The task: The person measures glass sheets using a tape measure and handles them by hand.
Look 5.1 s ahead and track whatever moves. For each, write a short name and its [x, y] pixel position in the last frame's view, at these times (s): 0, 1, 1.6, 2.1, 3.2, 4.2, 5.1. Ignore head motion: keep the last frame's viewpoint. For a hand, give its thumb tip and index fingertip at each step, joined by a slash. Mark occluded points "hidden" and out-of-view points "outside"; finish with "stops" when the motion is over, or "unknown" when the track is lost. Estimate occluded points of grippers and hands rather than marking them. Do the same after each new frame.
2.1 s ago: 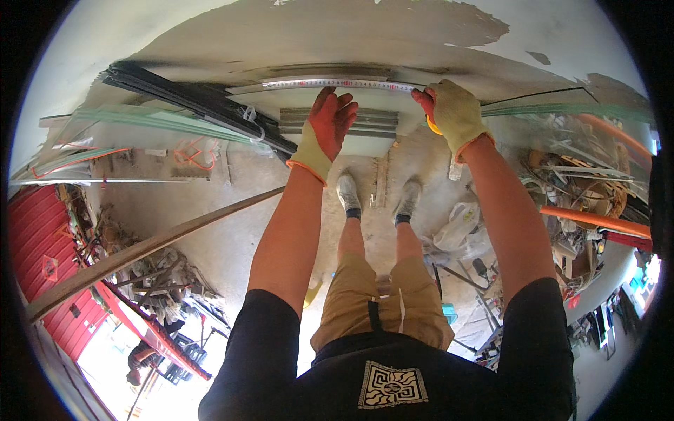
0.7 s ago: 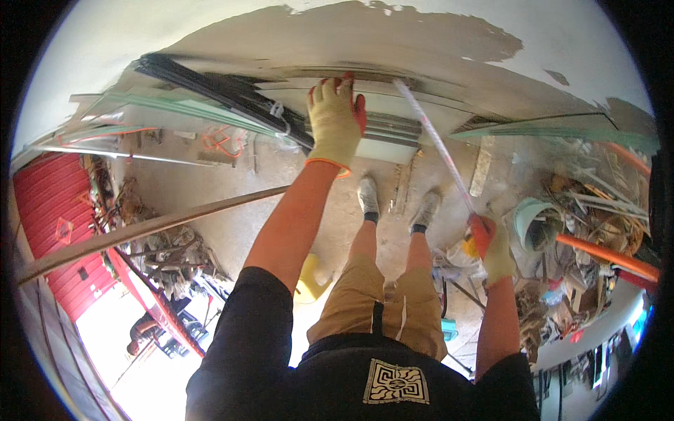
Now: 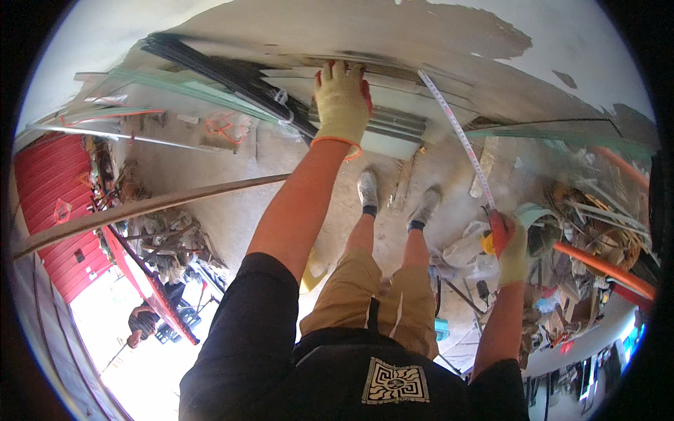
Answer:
yellow tape measure: [490, 243] [518, 236] [498, 189] [453, 142] [493, 155] [480, 142] [526, 217]
dusty rectangular glass sheet: [374, 98] [385, 106] [376, 105] [373, 111] [372, 116] [383, 112] [380, 106]
left hand: [364, 84]/[357, 65] [353, 103]/[352, 88] [356, 103]/[352, 81] [357, 102]/[353, 82] [361, 104]/[356, 75] [356, 102]/[357, 82] [360, 98]/[361, 81]
right hand: [496, 215]/[493, 216] [523, 213]/[524, 211] [493, 165]/[500, 166] [435, 118]/[448, 120] [486, 133]/[491, 129] [472, 112]/[485, 119] [532, 189]/[533, 182]

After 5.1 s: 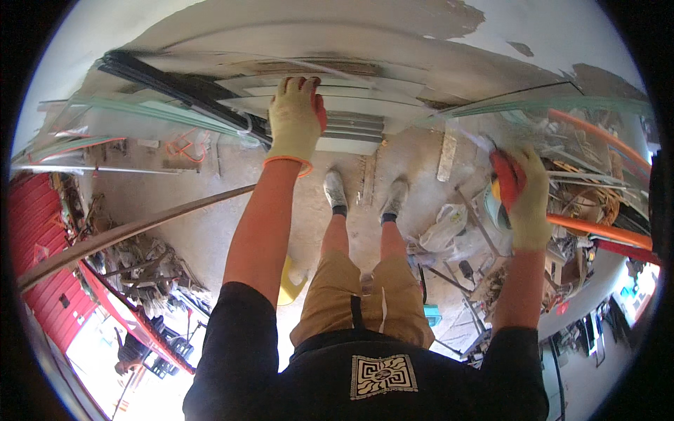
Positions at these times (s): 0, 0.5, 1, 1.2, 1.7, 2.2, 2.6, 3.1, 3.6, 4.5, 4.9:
yellow tape measure: [498, 189] [491, 296] [494, 297] [485, 308] [383, 334] [378, 336] [386, 341] [386, 341] [388, 335] [505, 341] [552, 328]
bunch of large green-edged glass sheets: [527, 126] [527, 126] [527, 126] [527, 126] [527, 126] [527, 126] [527, 126] [527, 126] [527, 126] [609, 146] [608, 155]
dusty rectangular glass sheet: [337, 103] [336, 86] stops
left hand: [316, 97]/[316, 80] [324, 136]/[328, 117] [292, 296]/[290, 286] [282, 282]/[282, 272] [213, 265]/[212, 270] [230, 240]/[234, 238] [257, 242]/[262, 231] [297, 231]/[299, 225] [321, 197]/[315, 200] [582, 20]/outside [599, 38]/outside
right hand: [501, 161]/[500, 154] [509, 265]/[493, 266] [485, 277]/[480, 281] [475, 285]/[473, 288] [382, 320]/[386, 320] [378, 323]/[376, 324] [391, 332]/[386, 332] [392, 330]/[386, 331] [395, 327]/[391, 323] [522, 329]/[513, 324] [567, 325]/[565, 313]

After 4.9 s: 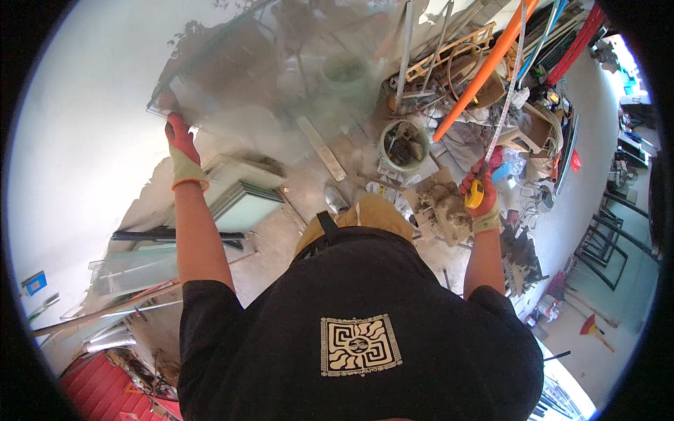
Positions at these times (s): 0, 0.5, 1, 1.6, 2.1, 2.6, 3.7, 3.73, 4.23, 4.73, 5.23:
yellow tape measure: [475, 194] [497, 142] outside [390, 30] [408, 42] [422, 45] [427, 25] [435, 21] [455, 13] [412, 52] [401, 75]
bunch of large green-edged glass sheets: [279, 79] [280, 65] [313, 102] [337, 142] [368, 161] stops
large thin clear glass sheet: hidden hidden hidden [292, 90] [292, 90] [307, 81] [332, 86] [332, 86] [353, 133] [297, 111] [317, 109]
left hand: [170, 114]/[175, 113] [177, 134]/[183, 126] [201, 183]/[204, 173] [241, 210]/[235, 202] [187, 244]/[184, 232] [249, 126]/[244, 102] [248, 116]/[247, 112] [249, 117]/[248, 114] [269, 176]/[273, 169] [214, 189]/[204, 166] [249, 176]/[233, 165]
right hand: [490, 174]/[476, 169] [511, 119]/[490, 115] outside [356, 41]/[363, 45] [381, 52]/[393, 50] [397, 52]/[404, 47] [404, 31]/[409, 31] [410, 27]/[414, 27] [427, 17]/[434, 22] [390, 63]/[400, 60] [379, 79]/[381, 81]

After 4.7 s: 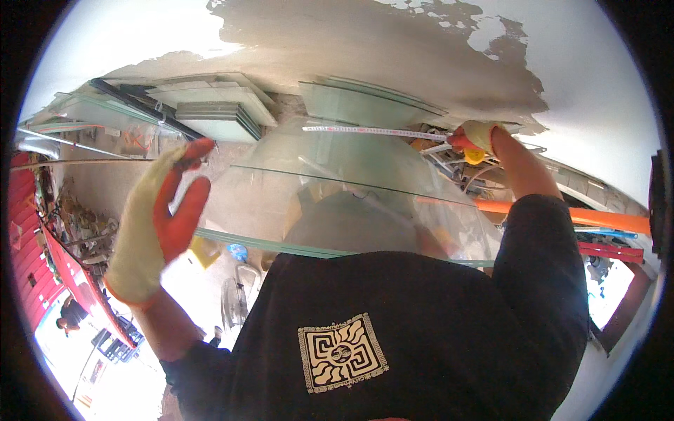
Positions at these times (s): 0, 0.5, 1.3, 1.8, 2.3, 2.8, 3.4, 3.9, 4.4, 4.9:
yellow tape measure: [474, 155] [445, 148] [432, 146] [437, 147] [440, 150] [431, 146] [449, 154] [440, 142] [441, 141] [446, 146]
large thin clear glass sheet: [342, 192] [359, 184] [380, 180] [389, 182] [384, 181] [377, 181] [388, 183] [381, 182] [381, 180] [387, 182]
left hand: [205, 187]/[209, 150] [247, 190]/[239, 164] [236, 189]/[230, 161] [227, 187]/[222, 162] stops
right hand: [449, 144]/[458, 148] [427, 133]/[426, 135] [426, 132]/[425, 135] [428, 132]/[429, 131] [427, 134]/[425, 135] [420, 132]/[421, 133] [436, 141]/[437, 144] [422, 128]/[423, 130] [423, 124]/[425, 127] [432, 127]/[436, 132]

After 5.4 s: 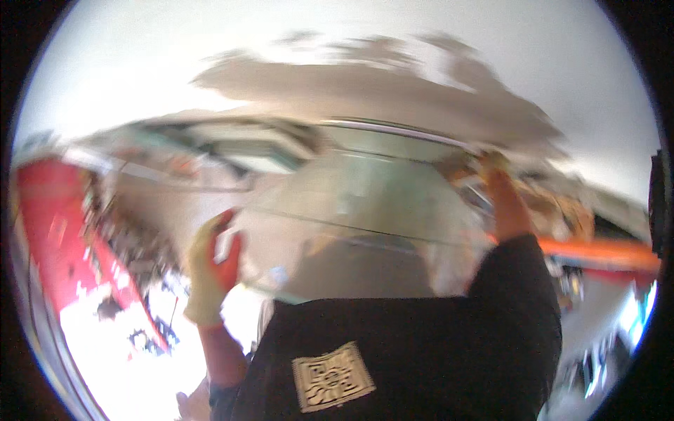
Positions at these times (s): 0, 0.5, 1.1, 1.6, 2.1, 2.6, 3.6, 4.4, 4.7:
yellow tape measure: [485, 168] [501, 186] [481, 189] [449, 179] [448, 176] [451, 197] [476, 195] [369, 157] [369, 157]
large thin clear glass sheet: [353, 232] [318, 246] [337, 235] [354, 232] [354, 231] [360, 230] [359, 237] [308, 219] [298, 209]
small rectangular glass sheet: [384, 143] [384, 143] [384, 143] [384, 143] [382, 144] [380, 191] stops
left hand: [235, 237]/[228, 215] [258, 228]/[252, 204] [243, 230]/[237, 206] [240, 231]/[236, 205] [240, 228]/[235, 204] [238, 226]/[233, 204] [241, 225]/[235, 201] stops
right hand: [471, 156]/[478, 161] [486, 164]/[491, 173] [467, 183]/[473, 184] [437, 169]/[436, 152] [434, 163]/[435, 161] [439, 186]/[437, 186] [454, 180]/[456, 182] [347, 138]/[350, 144] [347, 143]/[354, 148]

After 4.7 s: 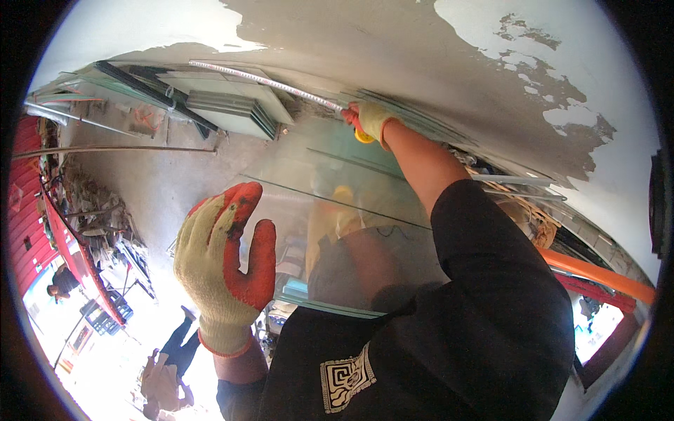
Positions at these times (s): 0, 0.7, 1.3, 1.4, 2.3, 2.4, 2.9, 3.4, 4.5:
yellow tape measure: [363, 134] [423, 168] [466, 188] [469, 191] [468, 185] [466, 183] [460, 180] [470, 178] [465, 167]
large thin clear glass sheet: [342, 213] [376, 218] [395, 237] [399, 237] [402, 224] [402, 223] [399, 221] [400, 223] [380, 246]
small angled glass offcut: [377, 135] [371, 151] [387, 158] stops
left hand: [261, 226]/[255, 195] [245, 219]/[241, 184] [242, 219]/[233, 190] [238, 218]/[231, 188] [236, 206]/[228, 174] [236, 207]/[227, 175] [232, 202]/[227, 171] [220, 201]/[216, 169] [269, 201]/[257, 171]
right hand: [341, 116]/[348, 122] [406, 152]/[410, 160] [448, 175]/[446, 175] [451, 179]/[451, 180] [460, 176]/[454, 174] [459, 174]/[454, 172] [451, 169]/[448, 168] [458, 167]/[460, 165] [457, 156]/[458, 160]

